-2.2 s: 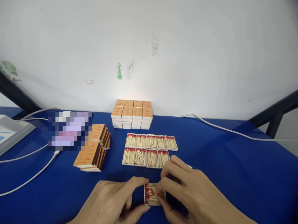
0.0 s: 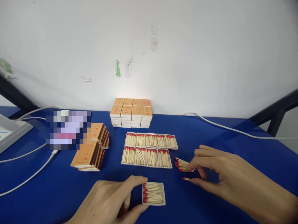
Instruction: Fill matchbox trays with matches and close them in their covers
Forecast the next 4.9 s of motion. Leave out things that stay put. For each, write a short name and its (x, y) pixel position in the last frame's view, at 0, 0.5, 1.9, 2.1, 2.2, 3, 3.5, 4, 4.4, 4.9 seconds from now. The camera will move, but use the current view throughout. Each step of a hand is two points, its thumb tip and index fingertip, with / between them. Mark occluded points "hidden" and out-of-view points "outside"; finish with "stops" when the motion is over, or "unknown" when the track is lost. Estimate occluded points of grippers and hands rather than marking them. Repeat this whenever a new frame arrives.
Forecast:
small bunch of red-tipped matches: (189, 180) (188, 176) (153, 189) hidden hidden hidden hidden hidden hidden hidden
small bunch of red-tipped matches: hidden hidden hidden hidden (185, 166) (183, 167) (185, 163) (155, 193) (155, 192) (156, 191)
left hand: (145, 199)/(148, 184) (145, 197)/(148, 182) (141, 203)/(147, 186) (144, 200)/(148, 184) (146, 200)/(148, 185) (145, 201)/(148, 185) (145, 199)/(148, 183) (147, 203)/(148, 187) (147, 206)/(147, 188) (145, 203)/(151, 183)
right hand: (191, 174)/(183, 172) (188, 170)/(183, 170) (160, 184)/(158, 191) (176, 169)/(174, 172) (192, 157)/(192, 157) (185, 164)/(191, 173) (189, 164)/(194, 172) (164, 185)/(162, 197) (160, 186)/(161, 195) (161, 188)/(162, 194)

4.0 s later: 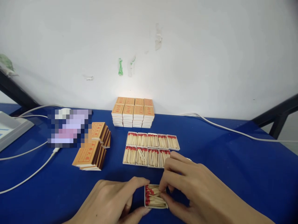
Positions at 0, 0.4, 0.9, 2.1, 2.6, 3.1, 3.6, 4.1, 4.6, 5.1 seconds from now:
small bunch of red-tipped matches: hidden hidden hidden hidden hidden hidden (185, 167) (164, 194) (157, 191) (157, 190)
left hand: (148, 204)/(150, 187) (148, 206)/(149, 189) (147, 203)/(153, 184) (153, 203)/(148, 193) (154, 205)/(150, 190) (150, 203)/(150, 187) (148, 206)/(154, 189) (151, 204)/(151, 180) (153, 205)/(152, 184) (154, 207)/(152, 185)
right hand: (165, 186)/(164, 198) (162, 187)/(163, 196) (163, 188)/(164, 195) (157, 184)/(157, 188) (158, 186)/(157, 187) (175, 159)/(177, 164) (189, 169)/(193, 171) (174, 188)/(171, 199) (164, 188)/(165, 197) (164, 189)/(163, 197)

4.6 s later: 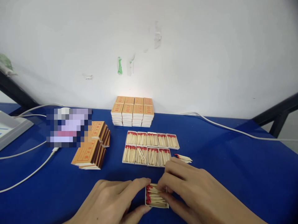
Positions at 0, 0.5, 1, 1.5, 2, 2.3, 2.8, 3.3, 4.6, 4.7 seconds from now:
small bunch of red-tipped matches: hidden hidden (182, 161) (183, 162) (182, 165) (163, 192) (154, 196) (153, 195) (155, 191) (156, 190)
right hand: (164, 187)/(164, 196) (163, 188)/(163, 196) (186, 155)/(184, 156) (184, 160)/(184, 163) (184, 163)/(188, 170) (171, 185)/(170, 198) (161, 189)/(167, 202) (154, 190)/(156, 198) (158, 190)/(159, 195) (159, 187)/(159, 195)

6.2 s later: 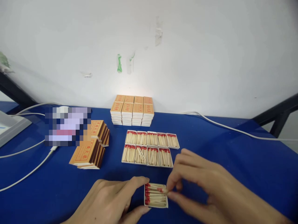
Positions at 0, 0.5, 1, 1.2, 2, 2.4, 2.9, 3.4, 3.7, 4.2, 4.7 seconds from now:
small bunch of red-tipped matches: (163, 192) (156, 197) (156, 196) (156, 195) (155, 193) hidden hidden hidden hidden hidden hidden
small bunch of red-tipped matches: (184, 157) (184, 157) (184, 157) (184, 157) (184, 157) (184, 157) (183, 161) (159, 201) (155, 202) (155, 201) (157, 205)
left hand: (151, 205)/(149, 183) (151, 206)/(149, 185) (151, 207)/(148, 185) (152, 206)/(149, 185) (153, 204)/(149, 184) (151, 205)/(149, 184) (151, 204)/(150, 183) (152, 203)/(149, 181) (151, 206)/(149, 185) (154, 204)/(150, 184) (157, 198)/(154, 178)
right hand: (172, 183)/(172, 193) (166, 192)/(162, 201) (167, 192)/(165, 204) (166, 190)/(163, 200) (163, 187)/(164, 198) (182, 159)/(182, 163) (185, 159)/(188, 167) (169, 192)/(166, 203) (163, 194)/(163, 203) (163, 194)/(163, 204) (171, 192)/(166, 201)

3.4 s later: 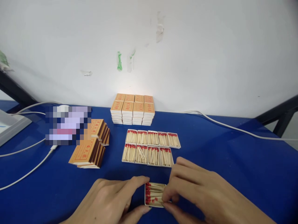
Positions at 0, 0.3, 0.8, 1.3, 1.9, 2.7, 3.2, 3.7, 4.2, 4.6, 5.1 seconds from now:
small bunch of red-tipped matches: (159, 201) (155, 202) (156, 201) (157, 206) (157, 208) (157, 201) hidden hidden hidden hidden hidden
left hand: (153, 203)/(149, 181) (152, 206)/(149, 185) (154, 204)/(150, 184) (158, 198)/(154, 178) (153, 206)/(150, 185) (158, 196)/(154, 176) (150, 203)/(149, 186) (152, 206)/(149, 185) (153, 205)/(150, 185) (153, 206)/(149, 188) (139, 205)/(150, 181)
right hand: (170, 192)/(167, 203) (164, 194)/(164, 203) (163, 194)/(163, 204) (172, 192)/(167, 201) (170, 204)/(167, 209) (168, 196)/(165, 208) unknown

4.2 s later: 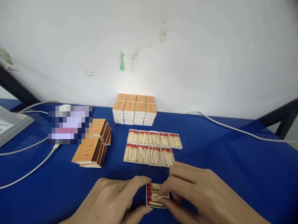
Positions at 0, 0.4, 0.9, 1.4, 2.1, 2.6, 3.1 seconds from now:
white matchbox tray with matches: (158, 195) (158, 196) (158, 196) (159, 192) (158, 189) (157, 193) (156, 194)
left hand: (155, 205)/(151, 185) (155, 206)/(151, 188) (141, 205)/(152, 182) (135, 198)/(148, 170) (137, 191)/(144, 174) (136, 190)/(145, 173) unknown
right hand: (166, 191)/(168, 202) (160, 184)/(159, 192) (159, 206)/(154, 183) (167, 197)/(159, 188) (163, 194)/(158, 183) (161, 204)/(151, 183) (160, 203)/(149, 181)

